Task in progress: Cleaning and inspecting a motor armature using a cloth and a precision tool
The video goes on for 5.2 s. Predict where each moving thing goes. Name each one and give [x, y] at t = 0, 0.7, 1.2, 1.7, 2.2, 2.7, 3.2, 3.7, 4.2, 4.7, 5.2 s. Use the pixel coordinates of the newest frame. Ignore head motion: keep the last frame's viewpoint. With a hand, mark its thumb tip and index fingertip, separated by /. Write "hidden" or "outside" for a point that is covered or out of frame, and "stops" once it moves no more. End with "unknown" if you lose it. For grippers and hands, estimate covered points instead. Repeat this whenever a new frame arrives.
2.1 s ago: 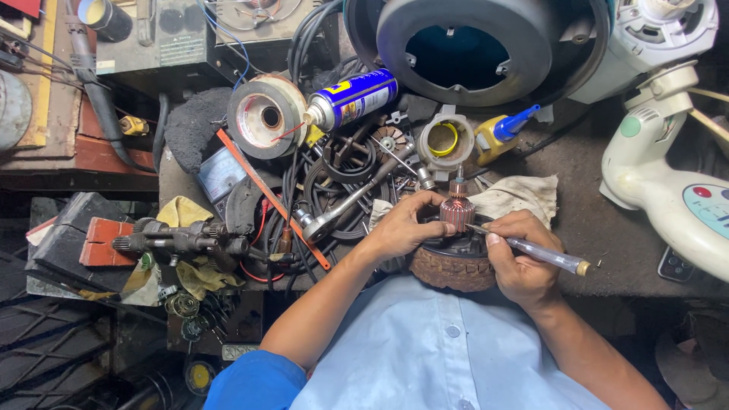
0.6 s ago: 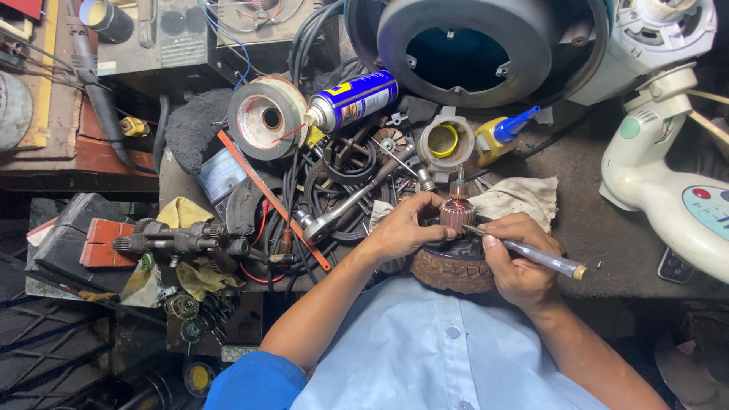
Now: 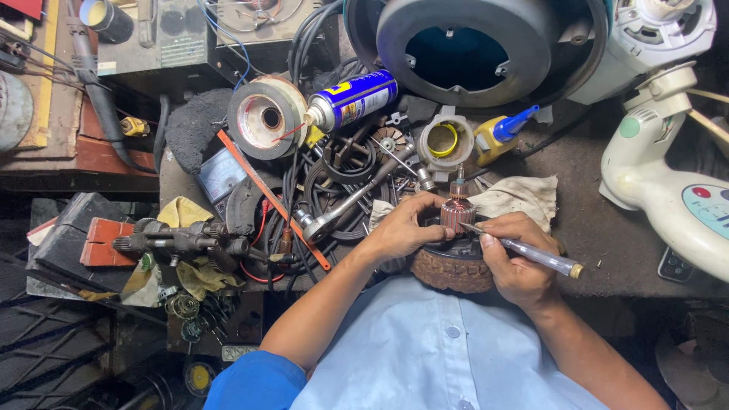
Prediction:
clear-handled tester screwdriver: [524, 248] [539, 247] [542, 246] [544, 246] [545, 246] [546, 245] [545, 244] [544, 243] [536, 241] stops
left hand: [452, 235]/[453, 211] [460, 224]/[456, 213] [442, 209]/[446, 211] [454, 218]/[458, 206] [459, 220]/[456, 211] [445, 201]/[452, 202] [449, 219]/[459, 209] [448, 210]/[460, 213] [459, 224]/[463, 201] stops
right hand: [486, 231]/[486, 233] [499, 231]/[502, 234] [503, 230]/[506, 233] [506, 231]/[509, 234] [505, 232]/[509, 234] [508, 233]/[511, 235] [506, 231]/[511, 234] [505, 232]/[508, 233] [496, 225]/[499, 226] stops

